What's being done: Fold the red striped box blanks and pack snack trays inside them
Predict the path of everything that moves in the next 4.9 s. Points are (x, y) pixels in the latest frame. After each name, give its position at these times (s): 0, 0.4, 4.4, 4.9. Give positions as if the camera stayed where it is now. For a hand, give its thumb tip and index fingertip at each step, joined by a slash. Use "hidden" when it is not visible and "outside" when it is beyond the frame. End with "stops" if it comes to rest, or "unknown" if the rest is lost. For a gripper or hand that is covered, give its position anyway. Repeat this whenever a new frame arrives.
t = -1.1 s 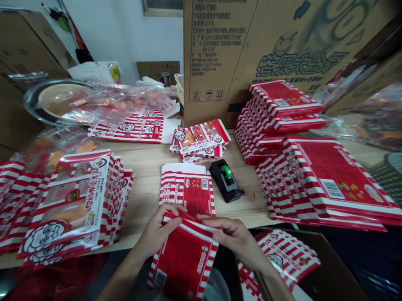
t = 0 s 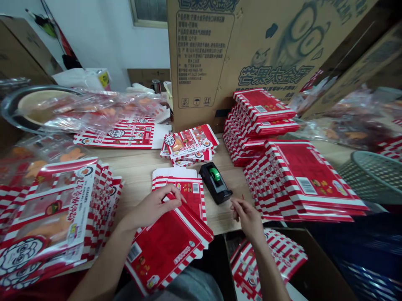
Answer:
red striped snack box: (167, 244) (175, 250) hidden hidden
red striped snack box: (190, 140) (190, 140) (192, 139) (186, 180)
left hand: (179, 198)/(178, 201) (196, 212)/(195, 215) (178, 154)/(186, 143) (166, 202)/(167, 187)
right hand: (232, 198)/(230, 201) (198, 227)/(190, 187) unknown

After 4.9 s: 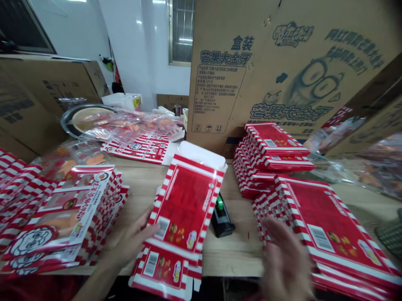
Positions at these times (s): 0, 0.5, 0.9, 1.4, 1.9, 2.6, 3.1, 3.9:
red striped snack box: (186, 203) (151, 263) (146, 264) (142, 287) (142, 292) (149, 295) (146, 284) (146, 289)
left hand: (161, 222)/(165, 207) (141, 224)/(153, 218) (144, 223)/(151, 218) (144, 226)/(149, 228) (147, 242)/(147, 239) (151, 245)/(151, 243) (146, 229)/(145, 232) (170, 232)/(171, 233)
right hand: (241, 239)/(248, 215) (179, 236)/(176, 237) (174, 232)/(172, 229) (165, 236)/(168, 238) (167, 243)/(165, 243) (185, 248)/(181, 249) (224, 224)/(223, 221) (224, 240)/(220, 226)

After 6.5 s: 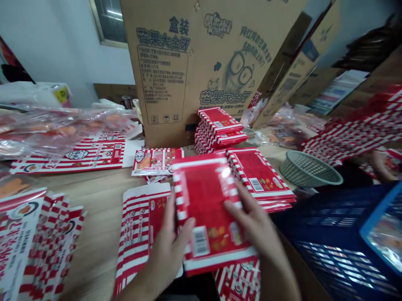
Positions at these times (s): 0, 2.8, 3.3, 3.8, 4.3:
red striped snack box: (210, 211) (262, 165) stops
red striped snack box: hidden (145, 246) (150, 250) (152, 263) (150, 281)
left hand: (188, 215)/(172, 192) (139, 209)/(151, 204) (125, 220)/(125, 211) (132, 224)/(140, 234) (140, 228)/(145, 224)

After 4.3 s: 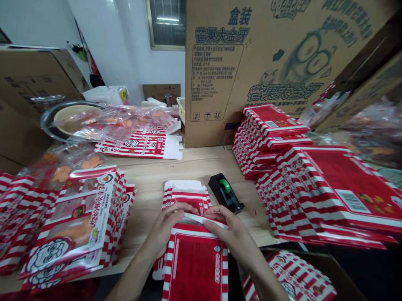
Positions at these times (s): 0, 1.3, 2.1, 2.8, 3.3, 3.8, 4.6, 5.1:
red striped snack box: (196, 263) (203, 269) (195, 271) (208, 293) (223, 280) (192, 160) stops
red striped snack box: (187, 203) (187, 203) (187, 203) (187, 203) (187, 203) (187, 203) (196, 262) (194, 274)
left hand: (186, 214)/(191, 212) (187, 233)/(187, 230) (198, 213)/(199, 218) (218, 227)/(221, 230) (226, 222)/(229, 227) (172, 164)/(167, 158) (176, 220)/(178, 233) (181, 222)/(182, 225)
right hand: (203, 218)/(207, 217) (237, 198)/(236, 203) (237, 208)/(237, 215) (226, 260)/(240, 255) (235, 221)/(230, 237) (214, 209)/(212, 203) (220, 226)/(218, 232) (216, 228)/(216, 230)

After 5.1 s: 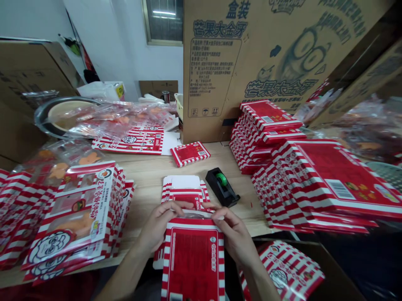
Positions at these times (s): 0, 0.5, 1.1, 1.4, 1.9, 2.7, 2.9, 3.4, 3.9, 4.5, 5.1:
red striped snack box: (194, 258) (195, 264) (198, 261) (199, 264) (198, 267) (178, 245) (184, 248) (191, 256) (191, 148) stops
red striped snack box: (187, 196) (187, 196) (187, 196) (187, 196) (187, 196) (187, 196) (187, 196) (187, 196) (187, 196) (187, 222) (188, 242)
left hand: (181, 213)/(181, 216) (181, 216)/(183, 218) (187, 228)/(184, 213) (182, 222)/(182, 216) (183, 231)/(184, 226) (178, 194)/(178, 201) (188, 196)/(188, 203) (208, 213)/(209, 219) (173, 148)/(172, 148) (174, 199)/(173, 186) (179, 207)/(185, 205)
right hand: (214, 218)/(214, 220) (205, 220)/(208, 222) (216, 228)/(213, 222) (217, 231)/(215, 228) (211, 233)/(207, 231) (236, 201)/(235, 207) (241, 202)/(240, 209) (211, 231)/(198, 198) (217, 205)/(214, 200) (209, 203)/(210, 191) (212, 213)/(209, 211)

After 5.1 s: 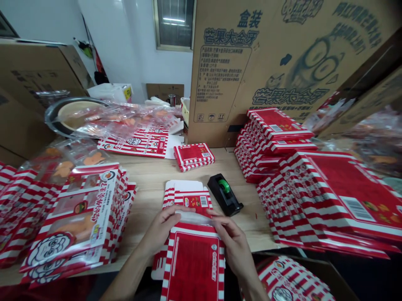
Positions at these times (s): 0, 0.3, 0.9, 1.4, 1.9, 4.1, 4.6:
red striped snack box: (195, 261) (196, 269) (199, 280) (201, 276) (181, 259) (183, 151) (183, 151)
stack of windowed red striped boxes: (79, 219) (79, 219) (79, 219) (79, 219) (79, 219) (73, 220) (137, 218)
left hand: (182, 214)/(188, 213) (184, 219)/(189, 217) (188, 242)/(187, 233) (185, 225)/(183, 225) (190, 209)/(188, 215) unknown
right hand: (217, 224)/(213, 221) (209, 223)/(210, 222) (219, 232)/(214, 232) (233, 233)/(221, 224) (241, 206)/(239, 209) (54, 259)/(68, 219) (161, 221)/(168, 207)

